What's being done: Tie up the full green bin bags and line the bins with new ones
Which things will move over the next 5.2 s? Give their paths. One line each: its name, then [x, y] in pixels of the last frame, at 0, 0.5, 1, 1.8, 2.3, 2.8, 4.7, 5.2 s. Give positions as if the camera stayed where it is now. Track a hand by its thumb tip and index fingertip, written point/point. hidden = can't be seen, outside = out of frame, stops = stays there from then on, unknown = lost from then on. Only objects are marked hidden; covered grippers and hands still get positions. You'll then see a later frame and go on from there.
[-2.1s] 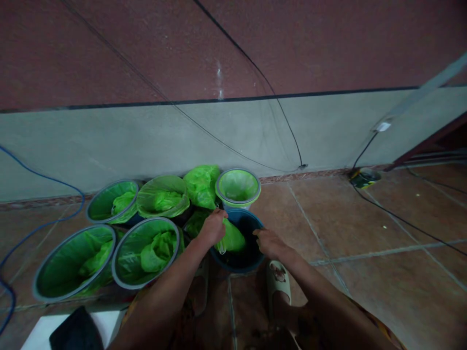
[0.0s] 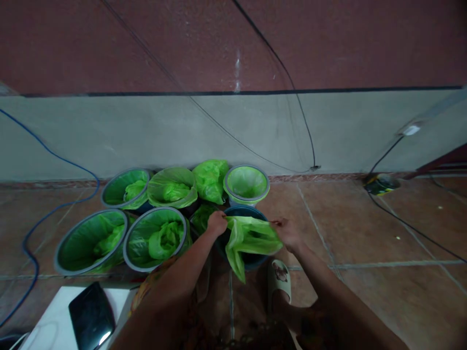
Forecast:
green plastic bin liner: [248, 238] [245, 230] [246, 225] [245, 223] [245, 233] [244, 233] hidden [243, 242]
left hand: [224, 220]/[228, 219] [221, 211]/[223, 209] [219, 216]/[220, 215] [228, 220]/[233, 217] [209, 249]/[213, 252] [231, 262]/[232, 251] unknown
right hand: [268, 223]/[266, 224] [260, 210]/[258, 214] [259, 213]/[259, 216] [265, 230]/[261, 225] [285, 249]/[274, 248] [272, 252]/[266, 243] unknown

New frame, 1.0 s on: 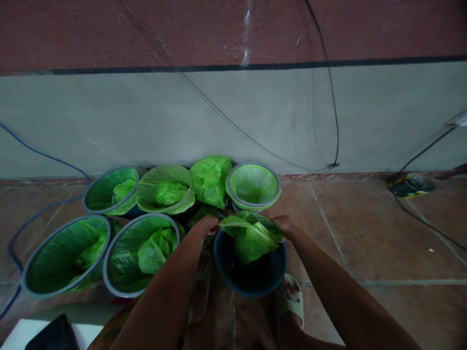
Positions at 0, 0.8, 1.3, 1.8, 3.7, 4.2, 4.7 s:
green plastic bin liner: [252, 236] [252, 237] [252, 250] [252, 252] hidden [249, 259] [252, 262]
left hand: [221, 225]/[221, 224] [231, 234]/[237, 228] [208, 271]/[212, 274] [235, 292]/[236, 276] unknown
right hand: [269, 221]/[268, 226] [277, 246]/[272, 238] [302, 273]/[289, 270] [287, 277]/[278, 263] unknown

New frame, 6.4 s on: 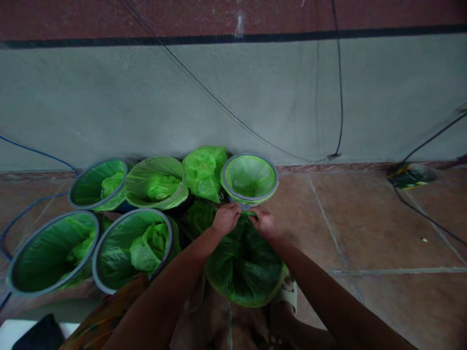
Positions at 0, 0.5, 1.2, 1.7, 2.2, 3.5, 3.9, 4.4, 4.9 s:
green plastic bin liner: [244, 261] [245, 261] [246, 261] [243, 250] [244, 253] [243, 255] [242, 255] [242, 256] [246, 250]
dark blue plastic bin: [244, 262] [244, 262] [244, 262] [243, 252] [243, 257] [243, 257] [243, 257] [243, 257] [247, 251]
left hand: [238, 216]/[241, 216] [237, 215]/[238, 218] [242, 214]/[241, 213] [229, 210]/[228, 198] [236, 209]/[238, 211] [246, 209]/[248, 213] [235, 218]/[240, 220] [239, 215]/[240, 212] [242, 211]/[239, 199]
right hand: [250, 217]/[247, 212] [251, 217]/[249, 219] [247, 214]/[245, 213] [271, 229]/[270, 228] [264, 215]/[260, 215] [260, 215]/[256, 217] [261, 221]/[258, 223] [252, 217]/[251, 216] [276, 236]/[286, 232]

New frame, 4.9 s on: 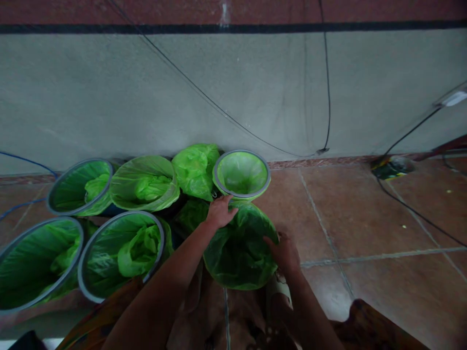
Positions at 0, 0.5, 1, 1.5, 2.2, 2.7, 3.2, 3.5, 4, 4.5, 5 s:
left hand: [235, 209]/[232, 197] [235, 213]/[236, 215] [240, 200]/[240, 200] [228, 211]/[229, 201] [225, 204]/[228, 206] [236, 197]/[235, 198] [232, 207]/[234, 204] [229, 215]/[230, 201] [228, 205]/[228, 208] [219, 218]/[222, 217] [234, 210]/[232, 209]
right hand: [269, 231]/[279, 227] [259, 211]/[254, 210] [258, 207]/[254, 206] [259, 215]/[257, 215] [259, 213]/[254, 215] [258, 207]/[254, 206] [256, 215]/[255, 213] [273, 237]/[277, 234] [258, 207]/[254, 210] [260, 218]/[257, 217] [248, 210]/[246, 207]

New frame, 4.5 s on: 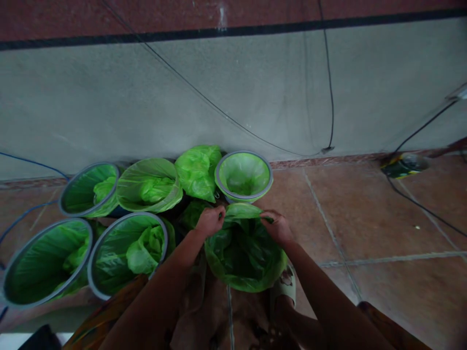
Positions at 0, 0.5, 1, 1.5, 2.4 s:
green plastic bin liner: [245, 249] [245, 250] [238, 251] [236, 254] [237, 254]
dark blue plastic bin: [245, 251] [245, 251] [238, 251] stops
left hand: [221, 219]/[224, 219] [237, 212]/[234, 211] [226, 215]/[220, 200] [221, 216]/[224, 218] [225, 217]/[226, 210]
right hand: [262, 219]/[259, 218] [251, 211]/[248, 208] [267, 237]/[272, 234] [252, 215]/[248, 212] [247, 214]/[244, 214]

